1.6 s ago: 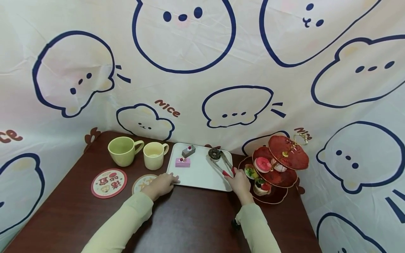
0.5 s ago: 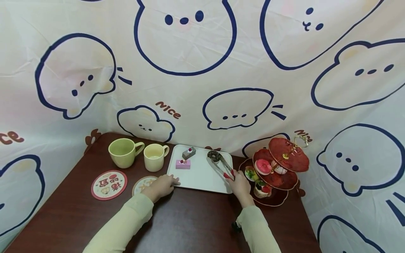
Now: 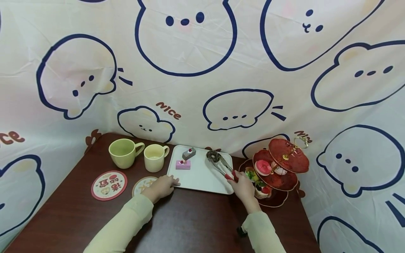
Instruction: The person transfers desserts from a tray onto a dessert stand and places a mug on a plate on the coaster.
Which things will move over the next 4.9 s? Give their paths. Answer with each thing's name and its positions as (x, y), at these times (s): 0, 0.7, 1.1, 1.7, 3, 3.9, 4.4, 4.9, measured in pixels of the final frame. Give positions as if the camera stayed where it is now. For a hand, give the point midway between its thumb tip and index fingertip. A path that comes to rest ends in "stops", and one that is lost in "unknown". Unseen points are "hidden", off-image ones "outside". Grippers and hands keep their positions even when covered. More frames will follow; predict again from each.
metal tongs with red handle: (225, 169) (223, 168) (225, 169) (238, 169) (272, 182) (292, 194) (296, 195) (297, 192)
chocolate donut: (213, 156) (210, 155) (211, 155) (222, 155) (256, 163) (277, 174) (280, 177) (281, 177)
right hand: (227, 175) (229, 175) (231, 176) (244, 178) (279, 193) (300, 205) (303, 206) (303, 204)

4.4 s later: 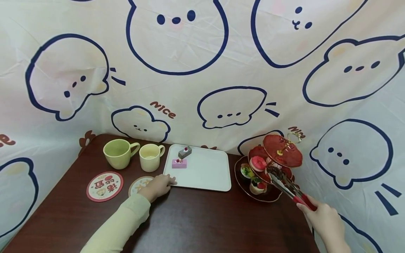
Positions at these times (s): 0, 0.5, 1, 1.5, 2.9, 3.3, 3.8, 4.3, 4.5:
metal tongs with red handle: (290, 190) (291, 186) (290, 185) (290, 184) (288, 186) (284, 189) (270, 183) (245, 173) (236, 170)
right hand: (298, 200) (297, 198) (297, 194) (296, 194) (297, 197) (293, 199) (279, 191) (254, 179) (244, 176)

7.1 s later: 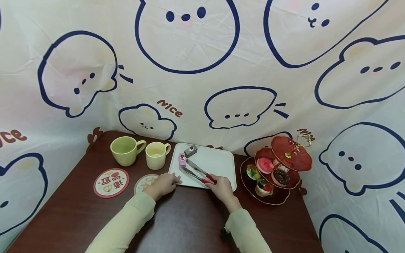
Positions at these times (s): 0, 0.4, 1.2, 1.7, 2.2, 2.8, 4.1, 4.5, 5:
metal tongs with red handle: (197, 172) (195, 171) (195, 169) (201, 169) (209, 166) (223, 165) (261, 164) (274, 162) (290, 163)
pink cake slice: (182, 160) (181, 160) (181, 159) (185, 159) (192, 153) (207, 151) (244, 146) (256, 143) (271, 143)
right hand: (203, 179) (201, 178) (201, 176) (206, 176) (215, 175) (230, 174) (269, 175) (284, 175) (301, 177)

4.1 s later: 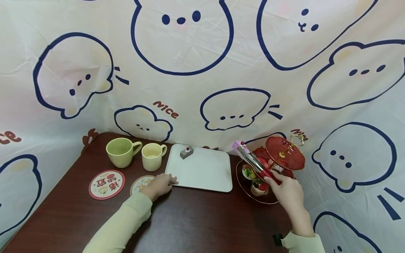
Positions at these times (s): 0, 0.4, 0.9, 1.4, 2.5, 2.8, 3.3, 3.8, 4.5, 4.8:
metal tongs with red handle: (256, 164) (268, 162) (284, 162) (294, 167) (295, 167) (294, 164) (272, 160) (244, 160) (216, 157) (211, 156)
pink cake slice: (239, 146) (251, 143) (265, 142) (276, 146) (276, 149) stops
right hand: (264, 175) (278, 174) (294, 176) (302, 177) (304, 177) (304, 174) (281, 170) (253, 169) (222, 162) (215, 160)

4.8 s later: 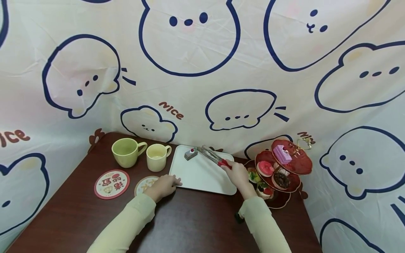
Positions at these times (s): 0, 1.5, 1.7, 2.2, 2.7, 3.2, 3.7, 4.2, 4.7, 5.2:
metal tongs with red handle: (215, 157) (207, 162) (205, 161) (201, 162) (197, 163) (201, 162) (209, 163) (217, 162) (226, 163) (237, 164)
gray-brown cake slice: (191, 154) (191, 154) (191, 154) (186, 154) (182, 154) (185, 152) (192, 152) (200, 151) (208, 151) (218, 150)
right hand: (219, 162) (213, 166) (210, 166) (206, 167) (204, 168) (207, 167) (215, 169) (224, 170) (235, 172) (248, 174)

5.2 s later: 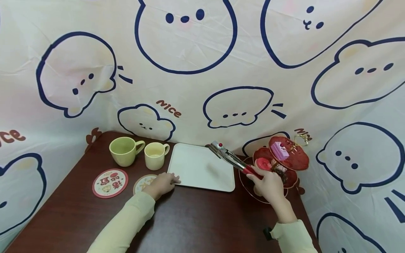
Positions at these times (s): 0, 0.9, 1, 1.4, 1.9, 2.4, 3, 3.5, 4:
metal tongs with red handle: (235, 161) (248, 172) (245, 174) (232, 178) (220, 179) (218, 179) (210, 179) (212, 182) (213, 181)
gray-brown cake slice: (216, 148) (203, 169) (203, 169) (203, 169) (203, 169) (203, 169) (197, 169) stops
right hand: (246, 171) (257, 181) (254, 182) (240, 185) (227, 187) (222, 190) (216, 193) stops

